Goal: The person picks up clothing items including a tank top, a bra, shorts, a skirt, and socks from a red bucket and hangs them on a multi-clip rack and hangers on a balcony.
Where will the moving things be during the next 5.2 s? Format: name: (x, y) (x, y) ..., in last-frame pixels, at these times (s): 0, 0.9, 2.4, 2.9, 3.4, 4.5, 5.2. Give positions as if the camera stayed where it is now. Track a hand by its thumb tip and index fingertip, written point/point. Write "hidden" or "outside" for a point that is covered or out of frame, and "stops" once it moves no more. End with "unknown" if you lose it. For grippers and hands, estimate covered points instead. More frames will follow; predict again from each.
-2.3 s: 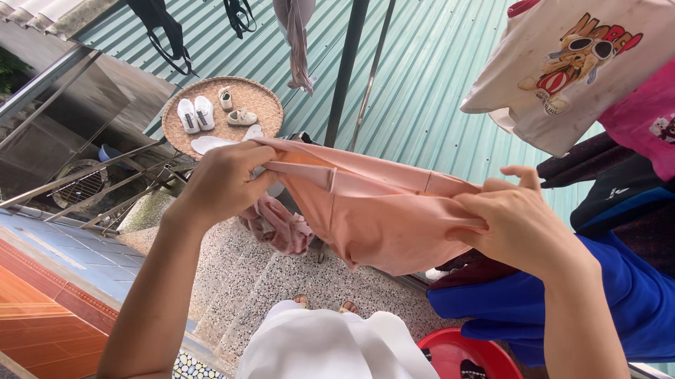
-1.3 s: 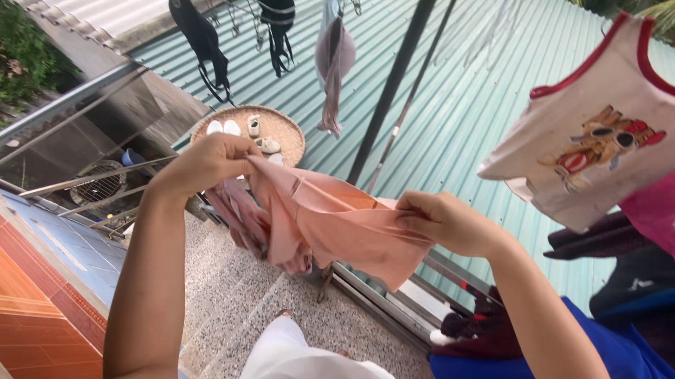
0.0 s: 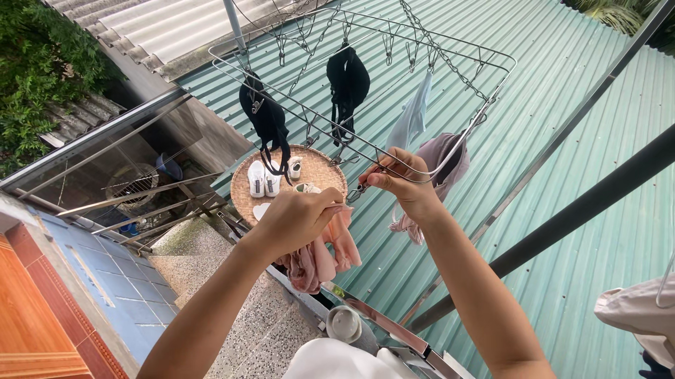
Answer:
peach underwear: (337, 240) (361, 235) (396, 215) stops
dusty pink underwear: (303, 270) (303, 270) (360, 245) (328, 237) (343, 242) (354, 238) (345, 204)
metal multi-clip drying rack: (364, 95) (341, 86) (348, 73) (349, 80) (336, 84) (340, 87) (337, 58)
left hand: (339, 206)/(337, 203) (326, 214)/(341, 185) (322, 207)/(322, 200) (349, 197)/(343, 199) (363, 200)/(359, 197) (350, 189)/(351, 185) (349, 180)/(350, 158)
right hand: (372, 179)/(381, 171) (384, 178)/(388, 161) (389, 207)/(381, 189) (385, 147)/(378, 134) (423, 143)/(426, 131) (372, 152)/(370, 145) (392, 178)/(389, 164)

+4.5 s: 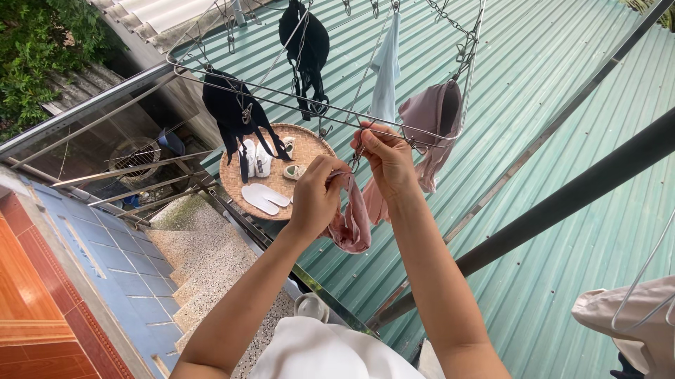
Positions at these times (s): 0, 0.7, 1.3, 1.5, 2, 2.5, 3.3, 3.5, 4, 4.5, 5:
dusty pink underwear: (350, 221) (341, 186) (336, 116) stops
metal multi-clip drying rack: (332, 63) (389, 142) stops
left hand: (344, 173)/(345, 169) (343, 164)/(344, 141) outside outside outside outside outside outside outside outside outside
right hand: (367, 134)/(366, 127) (388, 162)/(385, 146) outside outside outside outside outside outside outside outside outside

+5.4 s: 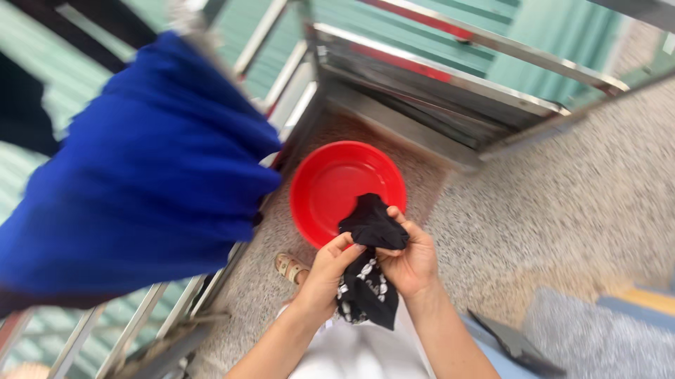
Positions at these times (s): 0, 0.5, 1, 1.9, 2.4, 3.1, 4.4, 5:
plain black sock: (372, 223) outside outside outside outside outside outside outside
black sock with white pattern: (369, 292) outside outside outside outside outside outside outside
black sock with white pattern: (354, 300) outside outside outside outside outside outside outside
left hand: (359, 247)/(364, 243) outside outside outside outside outside outside outside
right hand: (400, 223)/(393, 212) (159, 331)/(138, 309) outside outside outside outside outside outside

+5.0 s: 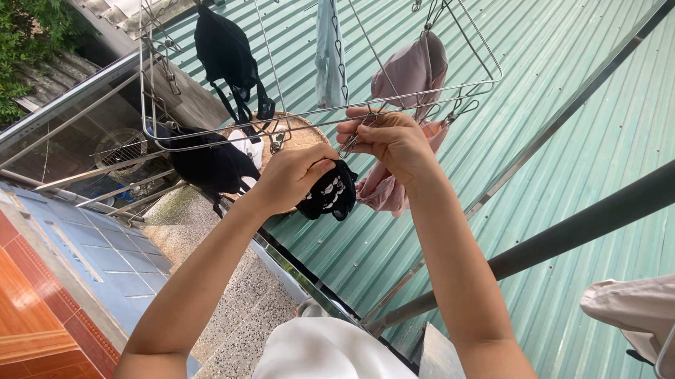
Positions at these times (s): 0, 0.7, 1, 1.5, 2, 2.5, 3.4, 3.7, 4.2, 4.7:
plain black sock: (343, 193) (335, 206) (338, 192) (337, 197) (350, 177) (342, 175) (322, 174) stops
black sock with white pattern: (324, 196) (308, 198) (312, 194) (320, 200) (330, 186) (325, 177) (284, 186) (263, 194) (267, 199) (279, 196)
black sock with white pattern: (310, 205) (282, 205) (288, 203) (298, 211) (309, 199) (308, 188) (282, 211) (260, 218) (268, 223) (278, 219)
metal multi-clip drying rack: (314, 58) (306, 56) (314, 54) (318, 52) (299, 55) (262, 55) (352, 51) (329, 48) (323, 47) (333, 50)
left hand: (333, 164)/(334, 159) (318, 158)/(321, 164) (321, 154)/(324, 160) (335, 168)/(337, 170) (333, 158)/(336, 161) (330, 147)/(330, 149) (274, 168)/(278, 167) (255, 174)/(259, 174) (266, 179)/(270, 181) (281, 184)/(278, 175)
right hand: (363, 126)/(351, 111) (355, 132)/(344, 106) (359, 132)/(356, 98) (360, 119)/(355, 118) (360, 121)/(351, 120) (357, 122)/(345, 121) (287, 133)/(273, 123) (270, 148)/(272, 142) (278, 151)/(279, 144) (281, 153)/(280, 134)

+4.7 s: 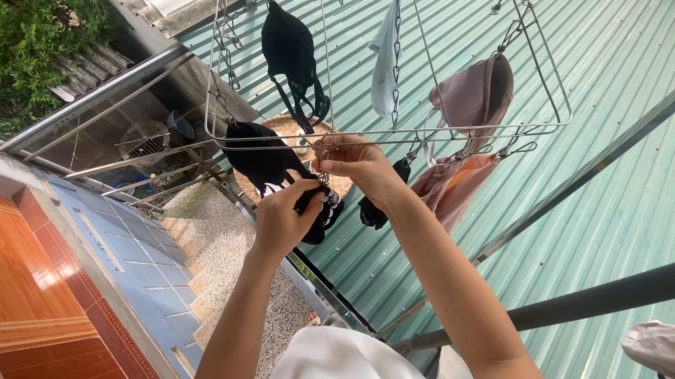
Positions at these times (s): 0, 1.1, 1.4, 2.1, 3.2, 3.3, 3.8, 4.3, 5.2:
black sock with white pattern: (324, 208) (336, 199) (362, 212) (466, 147) stops
black sock with white pattern: (314, 228) (329, 220) (328, 264) (273, 222) (333, 217) (333, 222) (317, 210) (338, 220) (313, 170)
metal multi-clip drying rack: (385, 63) (364, 57) (372, 63) (353, 61) (364, 71) (365, 68) (360, 65) (362, 59) (332, 35)
left hand: (320, 194)/(318, 184) (337, 185)/(328, 176) (343, 223)/(342, 209) (267, 191)/(270, 191) (321, 202)/(320, 200) (320, 202)/(319, 200) (323, 193)/(320, 193) (331, 199)/(325, 192) (332, 222)/(339, 214)
right hand: (324, 163)/(322, 143) (348, 158)/(347, 149) (389, 163)/(383, 150) (297, 241)/(290, 205) (343, 175)/(335, 161) (343, 174)/(336, 162) (341, 170)/(339, 163) (352, 169)/(342, 156) (341, 236)/(335, 223)

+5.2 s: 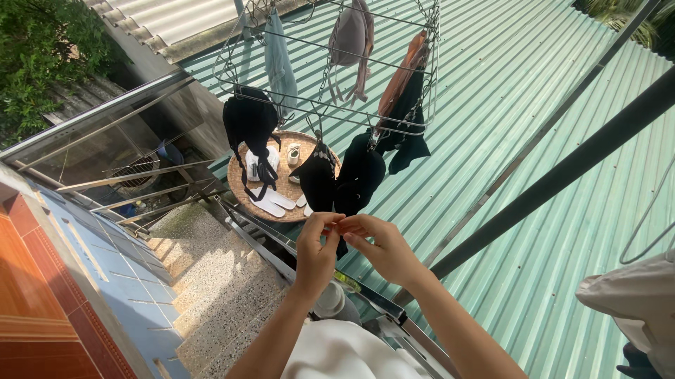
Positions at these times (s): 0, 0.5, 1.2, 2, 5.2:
bunch of wire hangers: (649, 221) (649, 221) hidden hidden (560, 122)
left hand: (337, 226)/(343, 217) (363, 249)/(380, 226) outside outside (561, 150)/(567, 166)
right hand: (347, 237)/(340, 226) (400, 266)/(396, 242) outside outside unknown

